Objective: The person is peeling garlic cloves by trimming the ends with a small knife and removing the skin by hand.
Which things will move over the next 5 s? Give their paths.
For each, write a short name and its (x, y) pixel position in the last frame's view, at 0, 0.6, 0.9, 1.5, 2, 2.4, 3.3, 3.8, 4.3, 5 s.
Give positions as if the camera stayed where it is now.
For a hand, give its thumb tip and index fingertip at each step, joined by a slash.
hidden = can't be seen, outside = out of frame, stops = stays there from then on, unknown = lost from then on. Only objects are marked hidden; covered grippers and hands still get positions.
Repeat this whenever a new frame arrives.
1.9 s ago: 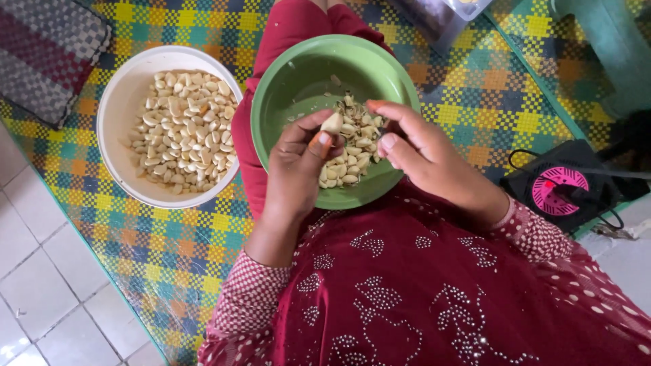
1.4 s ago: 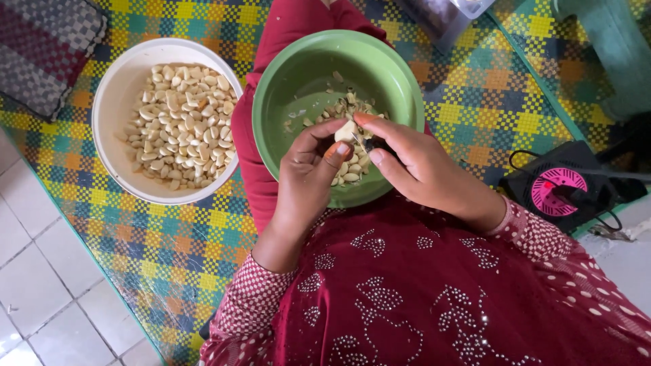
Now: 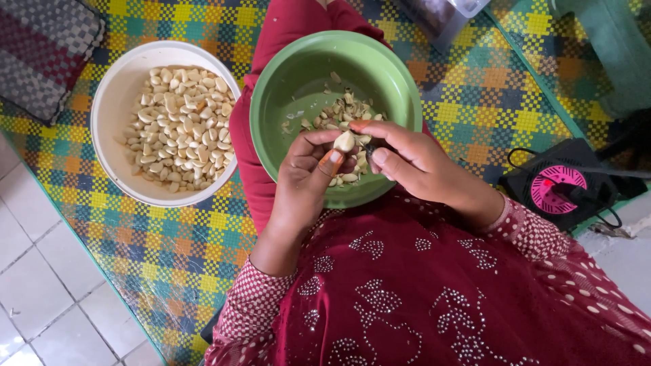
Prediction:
small black-handled knife: (371, 153) (376, 137) (363, 147) (362, 151) (365, 143) (363, 150) (369, 145) (379, 124) (381, 138) (366, 143)
plump garlic clove: (345, 141) (330, 134) (334, 130) (341, 134) (349, 143) (340, 138) (348, 148) (204, 124) hidden hidden
left hand: (337, 152)/(337, 133) (313, 139)/(330, 132) (322, 138)/(333, 126) (334, 144)/(337, 125) (343, 153)/(343, 133) (338, 148)/(336, 126) (344, 159)/(343, 133) (183, 145)/(186, 103) (310, 155)/(316, 158) (340, 143)/(340, 122)
right hand: (375, 151)/(350, 128) (383, 139)/(361, 116) (367, 153)/(348, 125) (366, 157)/(348, 123) (369, 141)/(346, 114) (371, 146)/(351, 116) (368, 144)/(354, 130) (380, 122)/(367, 102) (381, 121)/(366, 102) (371, 150)/(357, 115)

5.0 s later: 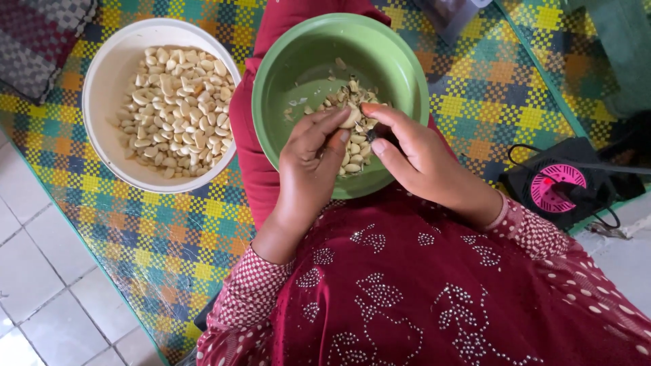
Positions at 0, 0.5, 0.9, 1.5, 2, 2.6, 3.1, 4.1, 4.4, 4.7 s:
small black-handled knife: (374, 134) (371, 140) (377, 134) (376, 139) (375, 152) (396, 132) (396, 131) (411, 122) stops
pale garlic clove: (350, 117) (347, 119) (349, 127) (350, 133) (348, 144) hidden hidden hidden hidden hidden
left hand: (347, 133)/(348, 111) (346, 135)/(341, 117) (350, 138)/(344, 122) (346, 146)/(342, 129) (342, 155)/(339, 138) (208, 128)/(207, 98) (307, 129)/(312, 130) (346, 113)/(348, 115) (350, 111)/(351, 117) (348, 113)/(353, 115)
right hand: (378, 142)/(366, 105) (375, 147)/(361, 111) (376, 142)/(365, 113) (380, 134)/(360, 119) (375, 142)/(356, 136) (391, 113)/(372, 99) (389, 113)/(372, 97) (410, 99)/(391, 87) stops

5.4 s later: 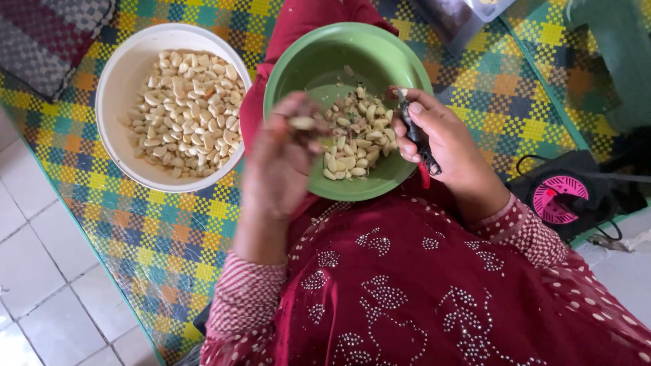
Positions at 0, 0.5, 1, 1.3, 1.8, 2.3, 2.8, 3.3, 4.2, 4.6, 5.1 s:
small black-handled knife: (414, 130) (415, 124) (422, 125) (419, 129) (393, 137) (387, 141) (381, 147) (378, 151) (379, 144) stops
slender garlic clove: hidden hidden hidden (361, 105) (358, 119) (361, 124) (364, 125) (360, 128) (360, 130) (362, 132) (354, 127)
left hand: (277, 121)/(300, 97) (297, 110)/(309, 103) (348, 120)/(361, 114) (358, 112)/(360, 92) (349, 124)/(352, 116) (356, 135)/(351, 121) (362, 139)/(356, 123) (361, 141)/(351, 125) (358, 143)/(350, 129) (360, 146)/(352, 131) (337, 132)/(337, 121)
right hand: (412, 108)/(392, 95) (414, 102)/(403, 89) (422, 100)/(402, 87) (419, 104)/(405, 92) (398, 147)/(377, 118) (389, 149)/(378, 117) (384, 153)/(374, 116) (386, 155)/(369, 119) (382, 153)/(371, 121) (386, 151)/(374, 121) (390, 145)/(373, 115)

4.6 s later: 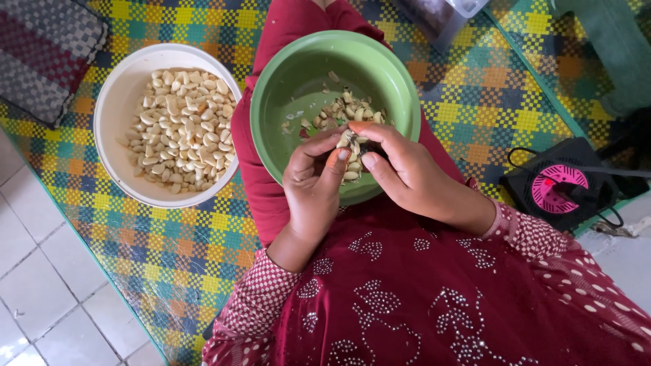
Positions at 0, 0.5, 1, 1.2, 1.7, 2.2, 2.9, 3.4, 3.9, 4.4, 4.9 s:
small black-handled knife: (367, 148) (366, 146) (359, 152) (363, 150) (368, 153) (363, 149) (364, 149) (368, 152) (388, 118) (393, 107) (393, 113)
slender garlic clove: (346, 138) (339, 133) (333, 127) (334, 129) (338, 137) (342, 134) (346, 142) (348, 152) hidden hidden hidden
left hand: (345, 152)/(336, 138) (323, 140)/(322, 128) (329, 138)/(321, 115) (330, 141)/(325, 121) (339, 141)/(335, 128) (342, 144)/(338, 129) (344, 152)/(340, 138) (344, 158)/(341, 145) (194, 145)/(199, 127) (347, 120)/(351, 117) (355, 121)/(361, 120)
right hand: (369, 156)/(356, 127) (373, 150)/(354, 122) (359, 156)/(346, 132) (363, 153)/(343, 131) (374, 153)/(349, 128) (371, 153)/(352, 123) (366, 157)/(351, 131) (372, 154)/(353, 141) (391, 125)/(373, 109) (399, 111)/(387, 90) (401, 113)/(386, 95)

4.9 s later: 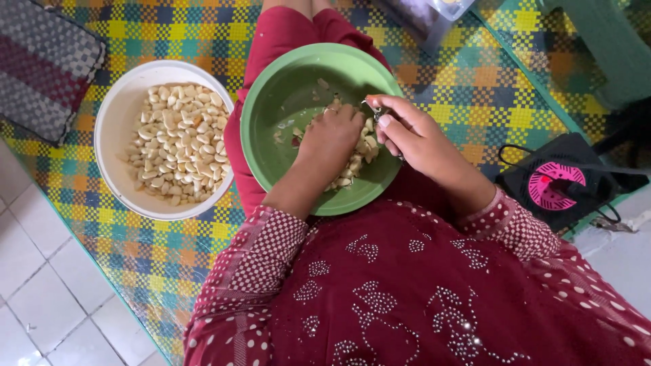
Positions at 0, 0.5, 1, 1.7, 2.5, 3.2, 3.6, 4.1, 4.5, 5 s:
small black-handled knife: (380, 118) (380, 121) (346, 150) (348, 156) (389, 129) (393, 136) (367, 139) (346, 164) stops
pale garlic clove: hidden (338, 114) (329, 132) (330, 142) hidden hidden hidden hidden hidden hidden
pale garlic clove: hidden hidden hidden hidden hidden (332, 130) (319, 139) (323, 144) (328, 145) (329, 150)
left hand: (347, 127)/(352, 125) (335, 121)/(333, 101) (329, 141)/(324, 127) (318, 147)/(325, 133) (287, 152)/(291, 139) (330, 139)/(330, 110) (315, 146)/(315, 126) (329, 153)/(322, 132) (327, 154)/(320, 132) (331, 161)/(322, 142)
right hand: (387, 118)/(372, 101) (387, 120)/(372, 103) (361, 143)/(338, 115) (354, 156)/(332, 128) (382, 108)/(367, 91) (389, 114)/(371, 96) (372, 143)/(352, 118) (352, 164)/(333, 137) (354, 163)/(335, 136) (356, 166)/(334, 143)

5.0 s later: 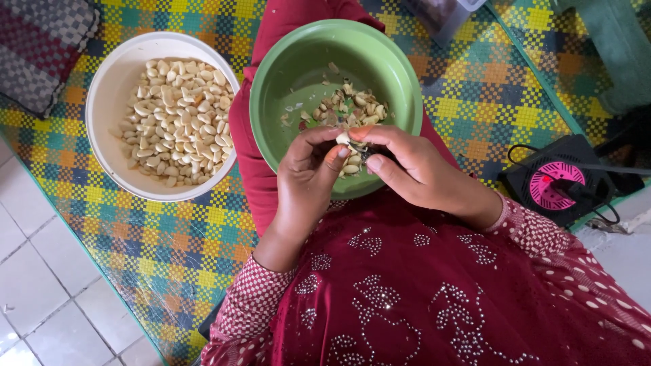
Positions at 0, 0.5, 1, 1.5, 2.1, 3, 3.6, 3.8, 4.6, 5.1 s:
small black-handled knife: (367, 155) (366, 159) (367, 158) (368, 154) (370, 150) (381, 144) (392, 129) (393, 125) (391, 130) (400, 130)
curved garlic clove: hidden hidden hidden hidden hidden hidden hidden hidden (336, 135) (237, 129)
left hand: (345, 150)/(336, 130) (343, 148)/(332, 134) (339, 149)/(331, 134) (340, 153)/(332, 133) (339, 148)/(320, 111) (339, 151)/(316, 112) (228, 138)/(209, 105) (333, 167)/(330, 163) (332, 146)/(331, 119) (229, 136)/(215, 108)
right hand: (374, 156)/(352, 132) (371, 158)/(352, 130) (374, 156)/(353, 138) (372, 156)/(357, 139) (373, 151)/(357, 133) (391, 148)/(366, 129) (390, 109)/(371, 92) (394, 99)/(375, 86) (385, 104)/(364, 95) (386, 109)/(373, 101)

